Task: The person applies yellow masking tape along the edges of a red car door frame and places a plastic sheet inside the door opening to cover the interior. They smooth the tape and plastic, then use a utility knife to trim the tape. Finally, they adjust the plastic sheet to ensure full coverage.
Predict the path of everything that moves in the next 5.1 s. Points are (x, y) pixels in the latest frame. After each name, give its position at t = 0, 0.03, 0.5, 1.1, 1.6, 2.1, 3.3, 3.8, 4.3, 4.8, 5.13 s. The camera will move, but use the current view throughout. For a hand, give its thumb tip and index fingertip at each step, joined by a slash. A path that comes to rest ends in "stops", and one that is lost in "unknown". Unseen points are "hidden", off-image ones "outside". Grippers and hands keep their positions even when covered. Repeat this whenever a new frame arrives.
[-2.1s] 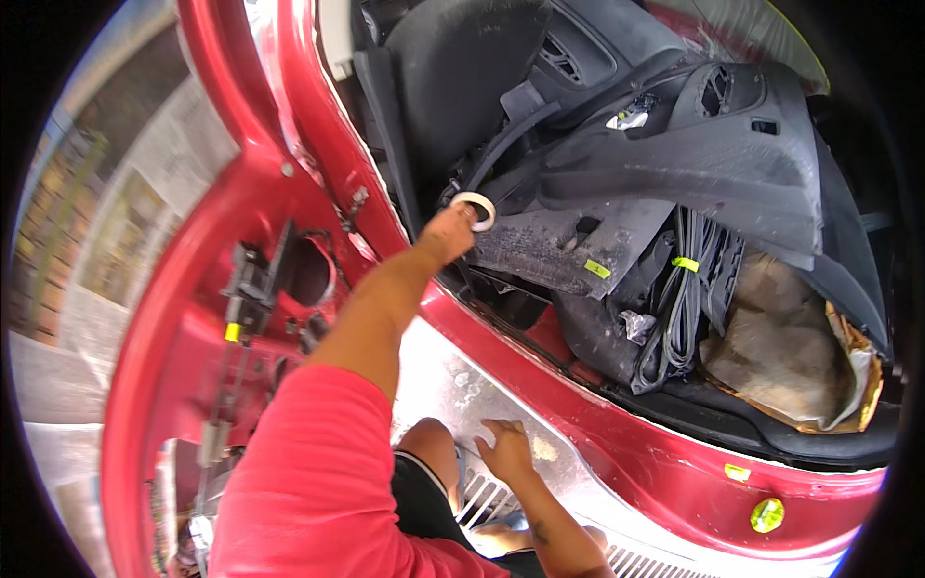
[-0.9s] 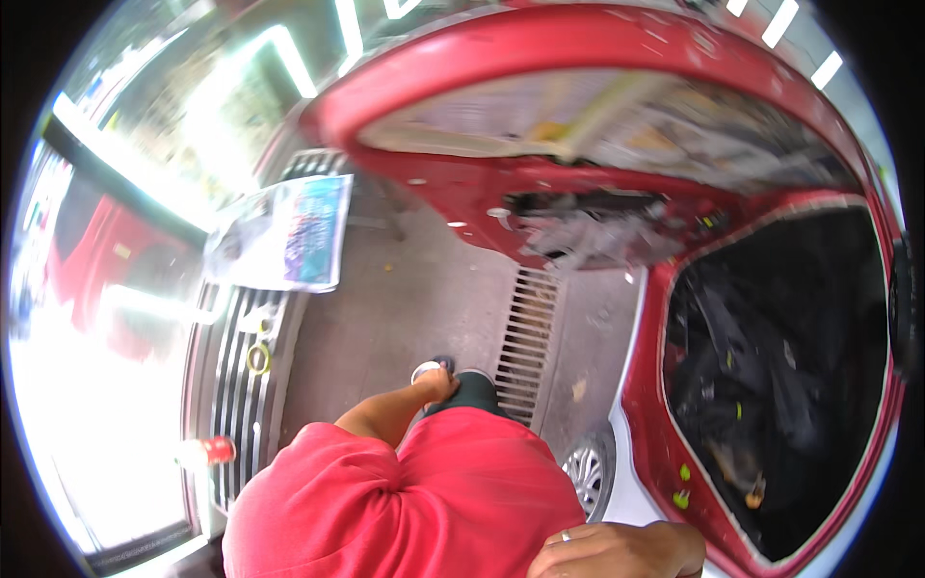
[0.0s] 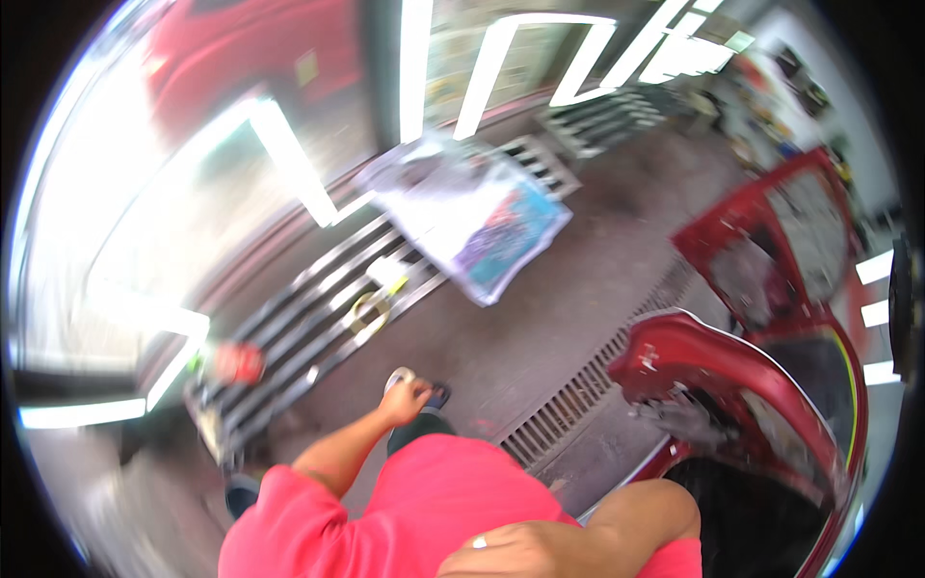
beige masking tape roll: (400, 383) (403, 380) (515, 354) (564, 445) (612, 523) outside hidden hidden hidden hidden hidden
left hand: (434, 392)/(432, 387) (435, 392)/(433, 387) (498, 389)/(499, 384) (551, 477)/(554, 470) (629, 528)/(627, 514) outside unknown
right hand: outside outside (418, 526)/(461, 474) outside outside outside unknown

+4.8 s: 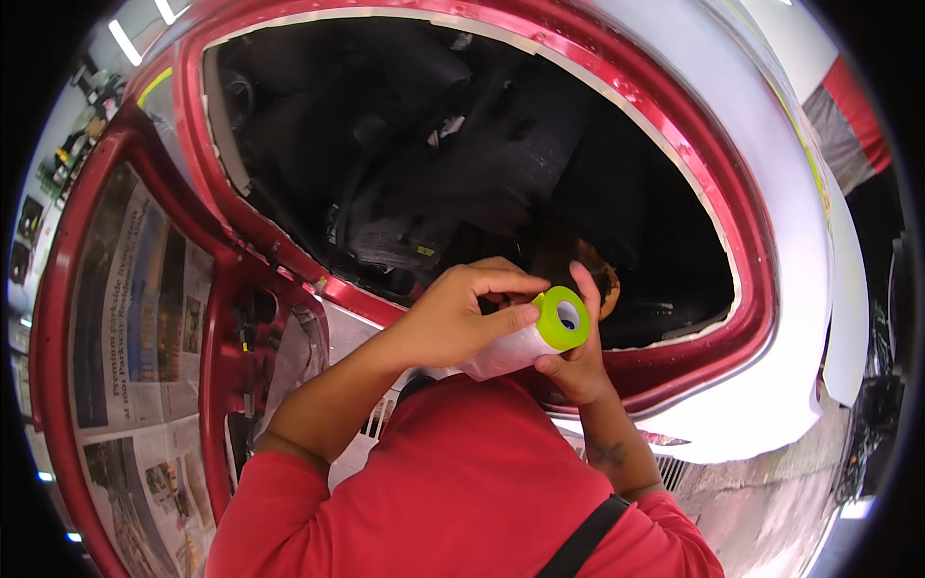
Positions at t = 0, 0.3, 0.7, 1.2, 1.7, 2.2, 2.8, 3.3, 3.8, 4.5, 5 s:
plastic masking film roll with yellow tape edge: (526, 335) (487, 340) (412, 287) (198, 146) (250, 40) (229, 57) (210, 82) (241, 71) (251, 37) (255, 36) (262, 28)
left hand: (530, 313)/(544, 289) (501, 301)/(502, 295) (419, 241)/(414, 235) (206, 109)/(202, 118) (221, 55)/(230, 48) (203, 75)/(205, 65) (197, 76)/(204, 71) (215, 83)/(208, 73) (207, 76)/(228, 45) (220, 57)/(228, 42) (225, 65)/(239, 42)
right hand: (537, 364)/(571, 269) (508, 353)/(538, 308) (443, 269)/(468, 254) (241, 128)/(266, 71) (178, 36)/(225, 0) (193, 54)/(218, 19) (242, 84)/(222, 65) (235, 77)/(234, 38) (206, 56)/(212, 24) (200, 51)/(204, 27) (198, 50)/(207, 22)

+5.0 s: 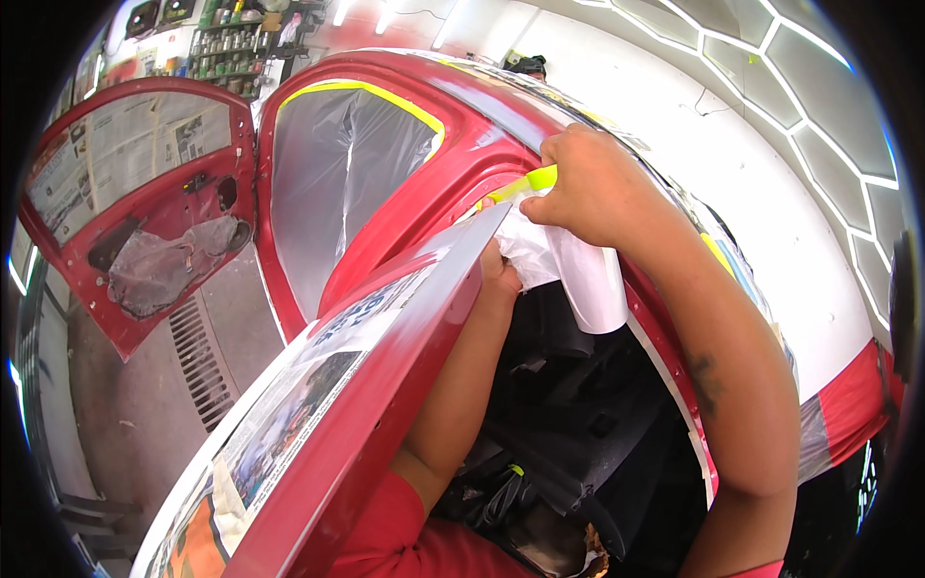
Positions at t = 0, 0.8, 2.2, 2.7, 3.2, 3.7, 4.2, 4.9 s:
plastic masking film roll with yellow tape edge: (587, 260) (584, 257) (580, 269) (567, 282) (565, 291) (555, 296) (540, 299) (541, 303)
left hand: (486, 198)/(512, 190) (484, 197)/(507, 186) (496, 197)/(521, 190) (492, 195)/(513, 188) (500, 212)/(520, 203) (507, 200)/(526, 204) (509, 204)/(527, 208) (507, 208)/(523, 211)
right hand: (537, 204)/(560, 177) (534, 202)/(555, 177) (538, 216)/(560, 189) (533, 240)/(559, 212) (530, 254)/(559, 222) (524, 258)/(555, 230) (512, 255)/(550, 229) (519, 259)/(556, 235)

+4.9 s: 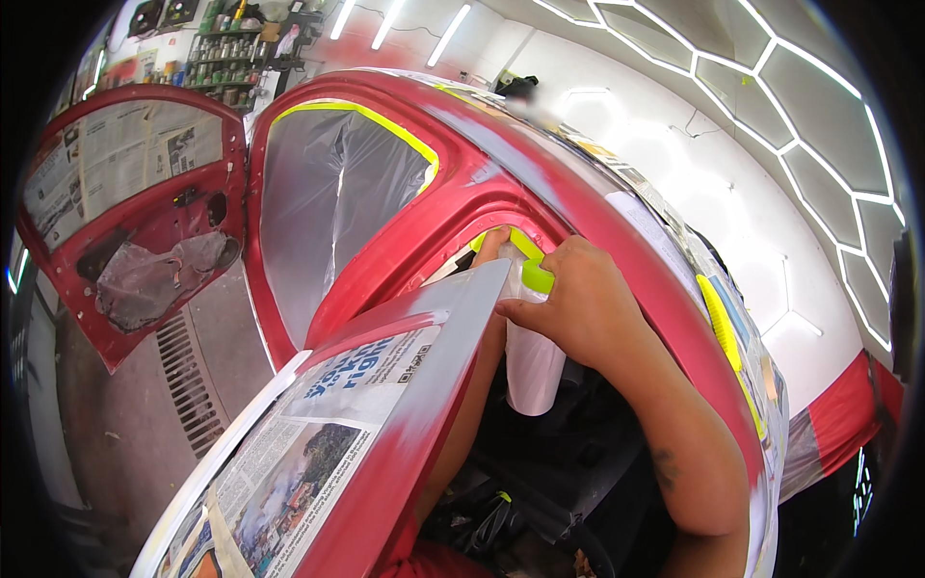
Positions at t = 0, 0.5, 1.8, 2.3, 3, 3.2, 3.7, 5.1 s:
plastic masking film roll with yellow tape edge: (533, 344) (568, 393) (572, 415) (566, 414) (565, 417) (567, 417) stops
left hand: (500, 243)/(516, 247) (498, 236)/(512, 237) (502, 227)/(524, 227) (499, 225)/(514, 227) (505, 239)/(518, 238) (507, 236)/(516, 234) (503, 231)/(508, 231) (532, 259)/(528, 250)
right hand: (513, 304)/(551, 278) (579, 348)/(601, 332) (578, 352)/(591, 342) (575, 354)/(590, 344) (574, 358)/(587, 328) (575, 356)/(585, 324) (578, 355)/(589, 323) (586, 359)/(599, 334)

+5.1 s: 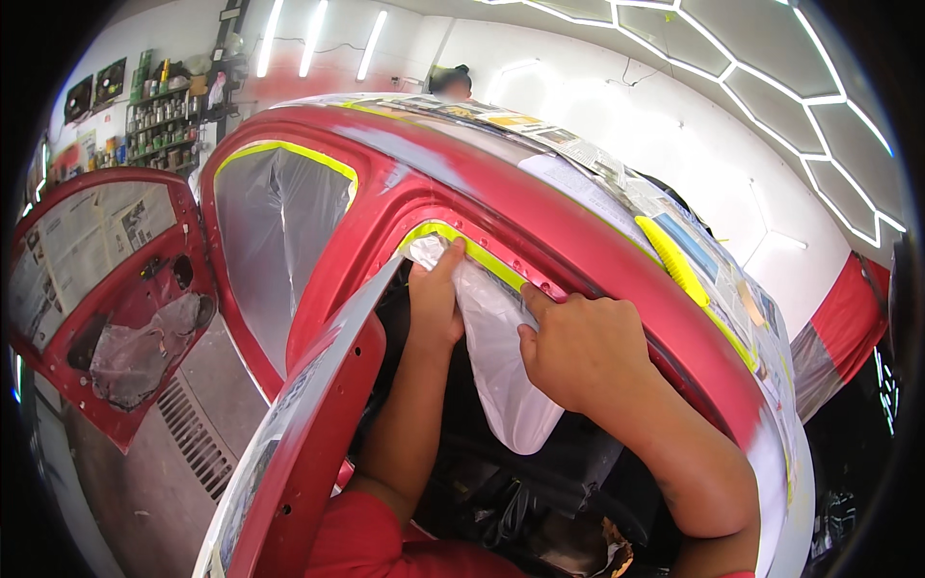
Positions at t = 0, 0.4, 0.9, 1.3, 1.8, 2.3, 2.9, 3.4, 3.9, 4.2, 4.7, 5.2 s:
plastic masking film roll with yellow tape edge: (542, 393) (541, 394) (539, 394) (544, 394) (537, 385) (536, 390) (552, 411) (580, 444) (630, 474) (642, 476) stops
left hand: (465, 246)/(461, 238) (433, 229)/(440, 222) (433, 221)/(443, 218) (448, 248)/(455, 239) (498, 354)/(515, 326) (501, 377)/(518, 348) (458, 383)/(526, 374) (488, 443)/(566, 474) (482, 428)/(537, 426) (435, 308)/(480, 294) (468, 283)/(508, 271) (490, 290)/(509, 279)
right hand: (534, 332)/(545, 303) (533, 332)/(542, 301) (530, 332)/(540, 300) (530, 336)/(539, 295) (528, 336)/(566, 313) (564, 384)/(579, 351) (590, 404)/(616, 367) (608, 439)/(636, 405) (649, 438)/(669, 417) (644, 448)/(654, 415) (656, 442)/(652, 404) (660, 438)/(657, 400)

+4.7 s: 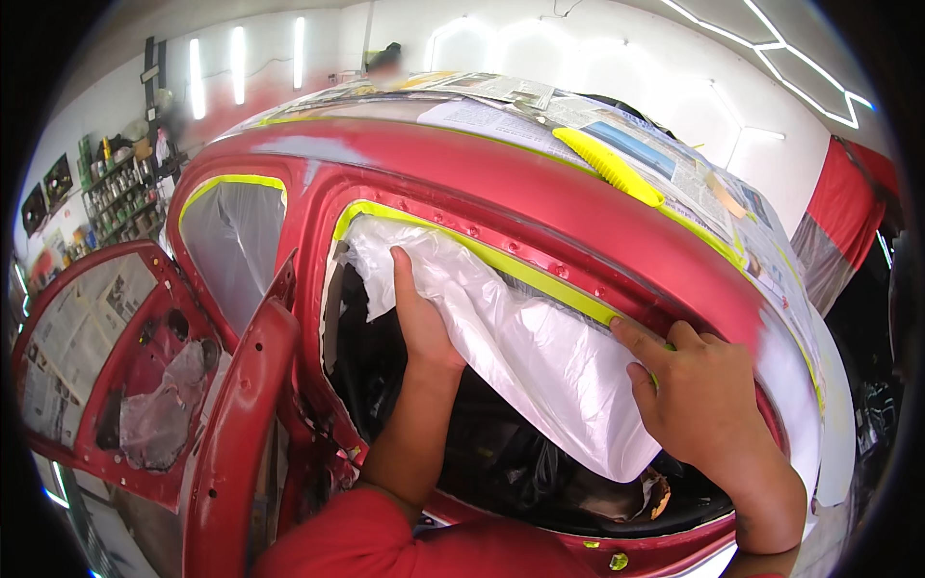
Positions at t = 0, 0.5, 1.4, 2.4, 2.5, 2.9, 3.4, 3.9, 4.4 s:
plastic masking film roll with yellow tape edge: (645, 422) (643, 415) (642, 413) (648, 417) (647, 418) (643, 410) (638, 401) (645, 421) (671, 442)
left hand: (398, 251)/(442, 227) (429, 251)/(451, 234) (524, 267)/(499, 233) (555, 286)/(531, 250) (565, 291)/(541, 253) (589, 301)/(559, 258) (609, 326)/(596, 291) (603, 316)/(598, 297) (600, 314)/(594, 292)
right hand: (643, 371)/(628, 329) (647, 366)/(633, 323) (647, 367)/(637, 324) (654, 369)/(635, 325) (653, 369)/(634, 326) (650, 369)/(634, 325) (632, 378)/(647, 333) (648, 426)/(683, 410) (667, 457)/(705, 444)

